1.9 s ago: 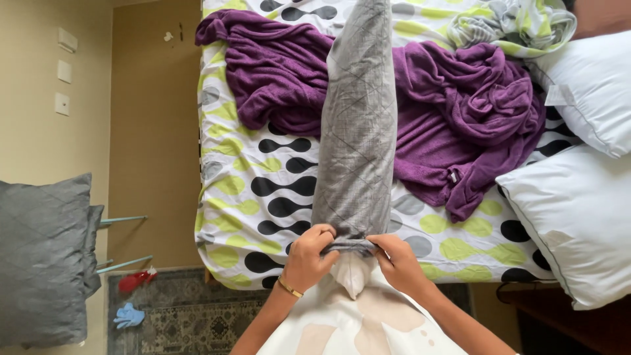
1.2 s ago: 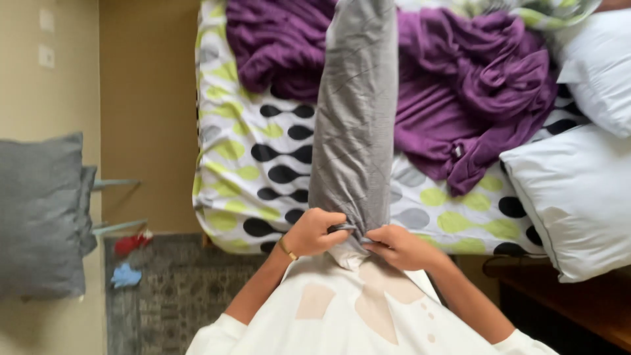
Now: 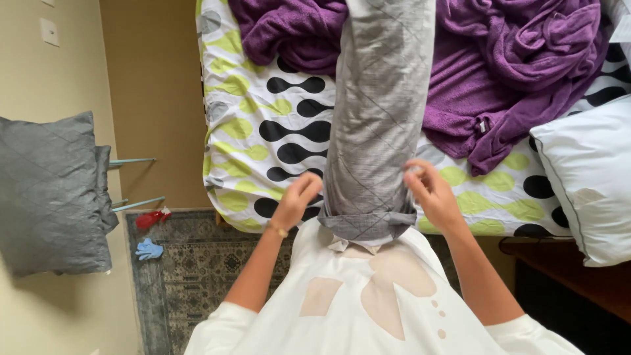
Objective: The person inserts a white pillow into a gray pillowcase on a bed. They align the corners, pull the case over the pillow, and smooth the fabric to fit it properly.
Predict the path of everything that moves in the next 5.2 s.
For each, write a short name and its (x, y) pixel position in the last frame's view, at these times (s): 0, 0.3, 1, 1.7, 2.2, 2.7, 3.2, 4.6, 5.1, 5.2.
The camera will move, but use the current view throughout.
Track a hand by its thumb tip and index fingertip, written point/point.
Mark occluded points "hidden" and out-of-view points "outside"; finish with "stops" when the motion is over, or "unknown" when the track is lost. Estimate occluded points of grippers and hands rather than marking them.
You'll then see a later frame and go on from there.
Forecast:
pillow in gray pillowcase: (381, 104) (381, 94) (327, 40) (311, 42) (308, 63) (317, 61) (335, 48) (347, 77) (347, 101) (348, 104)
left hand: (320, 185)/(322, 188) (347, 142)/(348, 142) (351, 60)/(348, 72) (278, 136)/(282, 128) (280, 172)/(281, 165) (275, 121)/(266, 134) (353, 69)/(341, 88) (329, 203)/(318, 211) (346, 258)/(335, 263) (338, 260)/(334, 259)
right hand: (407, 177)/(405, 166) (356, 129)/(409, 95) (399, 52)/(398, 34) (358, 121)/(359, 124) (359, 160)/(360, 151) (388, 153)/(387, 141) (373, 137)/(374, 124) (363, 187)/(363, 191) (365, 217)/(363, 226) (362, 247)/(359, 249)

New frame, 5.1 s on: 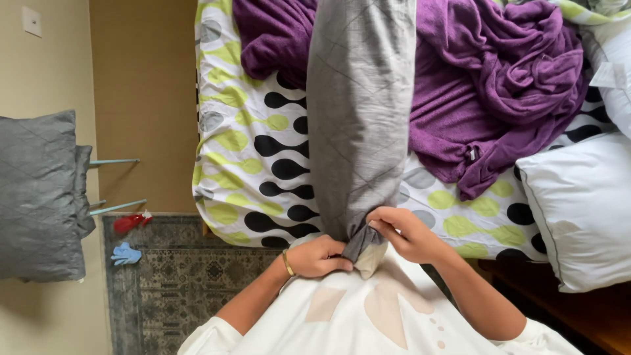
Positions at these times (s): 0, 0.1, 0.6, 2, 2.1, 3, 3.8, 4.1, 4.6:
pillow in gray pillowcase: (361, 108) (361, 112) (371, 96) (384, 121) (383, 119) (377, 113) (344, 40) (342, 47) (337, 55)
left hand: (350, 266)/(338, 271) (342, 268)/(337, 267) (331, 206)/(335, 210) (331, 245)/(331, 258) (337, 237)/(338, 249) (389, 241)/(365, 249) (334, 131)/(337, 117) (303, 110)/(300, 104) (303, 134)/(289, 111)
right hand: (373, 227)/(370, 235) (369, 256)/(365, 258) (392, 211)/(381, 204) (378, 262)/(361, 233) (377, 250)/(369, 224) (414, 163)/(389, 168) (388, 119)/(403, 89) (398, 111)/(391, 97) (386, 137)/(378, 127)

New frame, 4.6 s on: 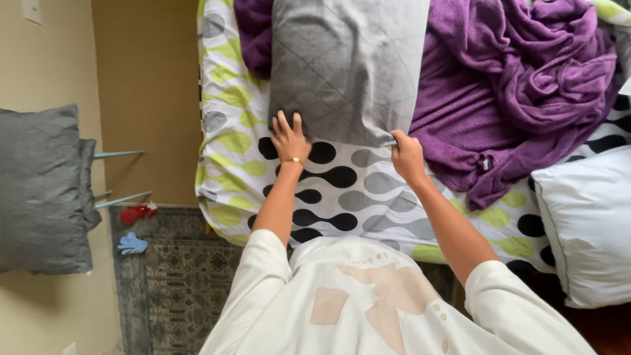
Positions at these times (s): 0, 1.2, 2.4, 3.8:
pillow in gray pillowcase: (348, 59) (347, 66) (341, 72) (340, 59)
left hand: (309, 139)/(296, 116) (285, 124)/(274, 133) (264, 133)/(277, 142) (270, 95)/(262, 104)
right hand: (396, 147)/(388, 137) (403, 140)/(410, 124) (426, 159)/(431, 163) (411, 113)/(411, 100)

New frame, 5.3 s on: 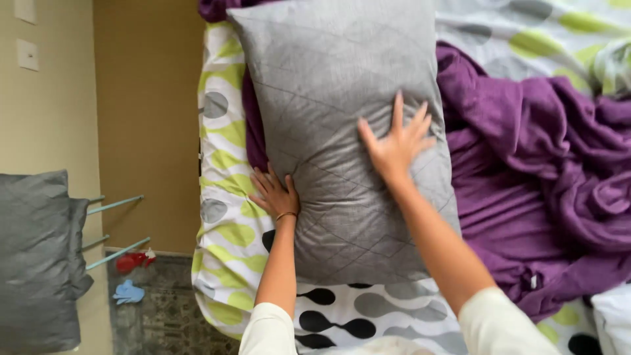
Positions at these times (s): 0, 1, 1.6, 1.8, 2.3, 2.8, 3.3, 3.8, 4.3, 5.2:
pillow in gray pillowcase: (353, 133) (374, 105) (362, 133) (384, 142) (383, 137) (389, 164) (387, 231) (407, 268) outside outside
left hand: (287, 175)/(270, 164) (316, 171)/(285, 161) (371, 183)/(365, 162) (328, 220)/(300, 207) (311, 200)/(308, 207) (312, 170)/(296, 168) (320, 243)/(288, 221) (338, 274)/(322, 251) outside/(298, 344) outside
right hand: (359, 119)/(398, 92) (370, 211)/(377, 184) (375, 188)/(373, 166) (430, 245)/(457, 225) (446, 196)/(453, 191) (460, 175)/(470, 162) (454, 252)/(469, 223) (480, 280)/(493, 264) outside outside

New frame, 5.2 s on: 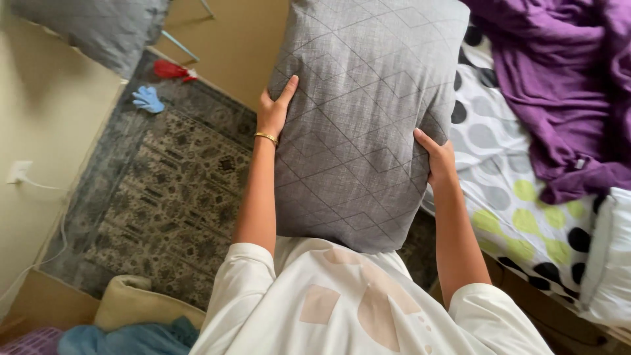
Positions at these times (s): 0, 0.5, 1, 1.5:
pillow in gray pillowcase: (363, 116) (261, 72) outside outside
left hand: (302, 70)/(287, 74) (171, 37)/(169, 42) outside outside
right hand: (415, 129)/(421, 130) (316, 78)/(322, 74) outside/(236, 2) outside

